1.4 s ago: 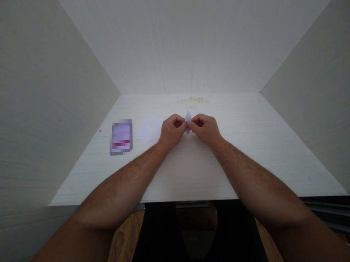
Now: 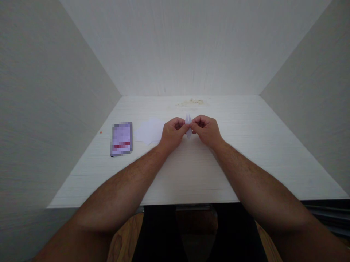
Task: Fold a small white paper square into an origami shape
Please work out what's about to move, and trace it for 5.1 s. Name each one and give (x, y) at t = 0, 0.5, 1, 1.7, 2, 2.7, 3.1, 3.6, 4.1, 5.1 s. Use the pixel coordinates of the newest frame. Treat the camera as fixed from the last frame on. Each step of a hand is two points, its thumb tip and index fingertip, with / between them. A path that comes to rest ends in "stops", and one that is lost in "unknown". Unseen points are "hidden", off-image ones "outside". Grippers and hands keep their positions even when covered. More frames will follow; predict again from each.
small folded white origami paper: (189, 125) (188, 126) (188, 127) (188, 128) (188, 131) (187, 131) (186, 132) (188, 132) (191, 130) (190, 128)
left hand: (190, 125)/(186, 127) (189, 124)/(187, 127) (190, 124)/(187, 127) (192, 125)/(189, 129) (193, 124)/(190, 129) (193, 126)/(190, 131) (193, 127)/(189, 131) (194, 127)/(189, 131) stops
right hand: (190, 124)/(192, 127) (189, 125)/(193, 129) (188, 126)/(193, 129) (190, 124)/(194, 126) (188, 123)/(192, 125) (189, 124)/(193, 125) (189, 124)/(193, 124) (191, 122)/(196, 124) (196, 116)/(197, 124) (190, 124)/(192, 126)

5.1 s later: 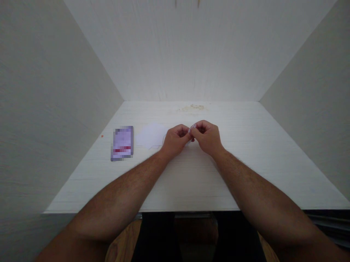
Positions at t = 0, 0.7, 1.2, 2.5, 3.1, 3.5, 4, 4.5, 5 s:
left hand: (197, 134)/(190, 135) (198, 134)/(190, 136) (197, 135)/(191, 137) (190, 133)/(184, 129) (190, 132)/(185, 131) (186, 132)/(188, 130) (187, 132)/(188, 128) (189, 132)/(188, 128) (190, 132)/(188, 128)
right hand: (191, 129)/(193, 131) (193, 129)/(194, 131) (196, 126)/(196, 130) (198, 123)/(201, 123) (191, 132)/(195, 131) (192, 133)/(191, 130) stops

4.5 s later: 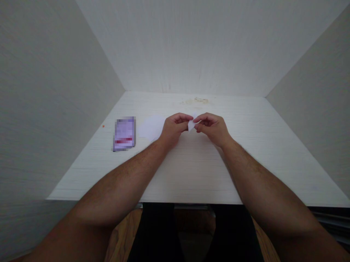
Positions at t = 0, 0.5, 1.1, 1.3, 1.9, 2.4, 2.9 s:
right hand: (194, 127)/(195, 122) (194, 126)/(195, 122) (194, 122)/(197, 122) (194, 122)/(197, 123) (195, 121)/(198, 124) (196, 123)/(200, 124) (195, 120)/(200, 118)

